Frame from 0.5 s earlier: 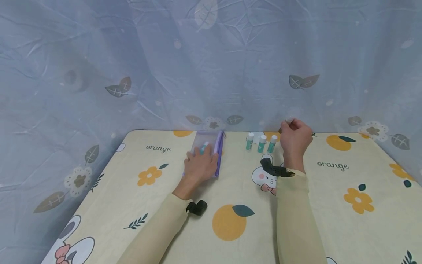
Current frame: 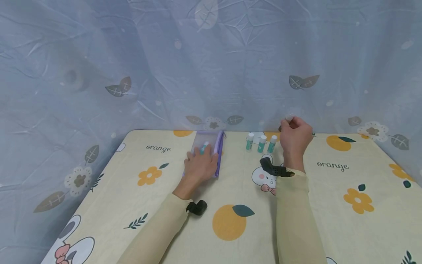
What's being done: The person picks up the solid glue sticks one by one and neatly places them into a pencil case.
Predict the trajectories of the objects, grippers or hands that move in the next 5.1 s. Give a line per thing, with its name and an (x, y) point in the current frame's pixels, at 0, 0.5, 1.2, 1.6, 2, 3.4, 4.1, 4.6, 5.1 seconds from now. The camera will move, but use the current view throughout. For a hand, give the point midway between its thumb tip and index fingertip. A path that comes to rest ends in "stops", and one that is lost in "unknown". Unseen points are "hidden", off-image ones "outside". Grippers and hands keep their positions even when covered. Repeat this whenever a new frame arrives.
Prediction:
dark glue stick with translucent cap: (285, 124) (284, 122) (281, 122) (275, 122) (273, 122) stops
right hand: (284, 118) (284, 116) (280, 116) (274, 116) (271, 116) stops

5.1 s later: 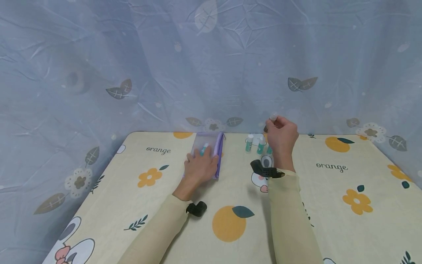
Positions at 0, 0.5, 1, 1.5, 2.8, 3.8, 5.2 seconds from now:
dark glue stick with translucent cap: (270, 123) (270, 123) (269, 123) (268, 123) (265, 122) (255, 122) (244, 122)
right hand: (269, 119) (268, 119) (267, 118) (267, 118) (264, 118) (253, 117) (241, 119)

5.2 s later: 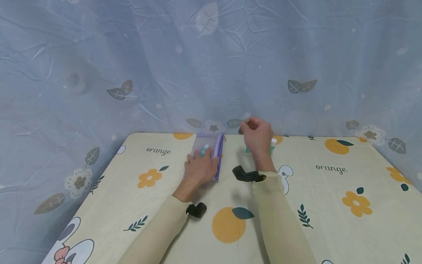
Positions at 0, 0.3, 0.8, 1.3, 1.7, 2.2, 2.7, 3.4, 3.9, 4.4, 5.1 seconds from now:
dark glue stick with translucent cap: (244, 123) (242, 123) (237, 124) (233, 125) (229, 126) (227, 129) (226, 135) (226, 141) (226, 145) (226, 147) (223, 149)
right hand: (242, 121) (239, 121) (235, 121) (230, 121) (226, 123) (224, 127) (223, 132) (223, 140) (224, 145) (224, 144) (221, 146)

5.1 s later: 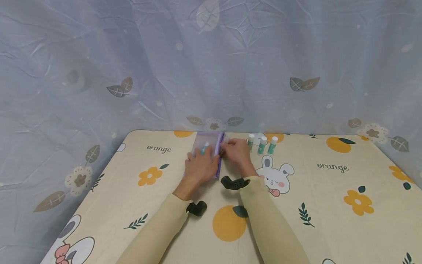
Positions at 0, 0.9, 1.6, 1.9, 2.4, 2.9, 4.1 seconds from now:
right hand: (221, 144) (220, 148) (217, 148) (217, 147) (221, 143) (223, 138) (226, 126)

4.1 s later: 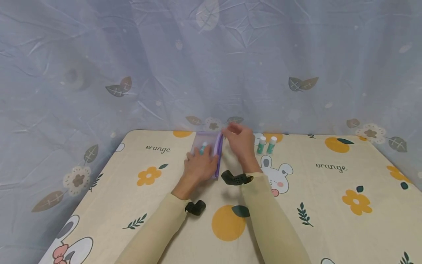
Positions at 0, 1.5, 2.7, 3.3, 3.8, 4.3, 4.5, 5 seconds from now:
right hand: (225, 126) (238, 118) (253, 117) (258, 115) (263, 115) (268, 115) (270, 115) (273, 115)

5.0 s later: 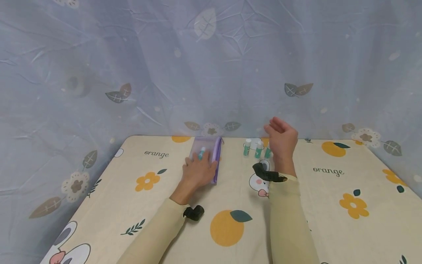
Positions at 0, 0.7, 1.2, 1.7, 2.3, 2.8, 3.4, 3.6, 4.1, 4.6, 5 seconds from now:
green glue stick with white cap: (268, 151) (268, 151) (268, 151) (268, 151) (268, 151) (270, 149) (271, 147) (273, 143) (273, 138) (270, 131) (272, 129)
right hand: (270, 120) (275, 122) (273, 129) (269, 135) (268, 138) (266, 144) (267, 145) (268, 141) (269, 135) (265, 129) (266, 126)

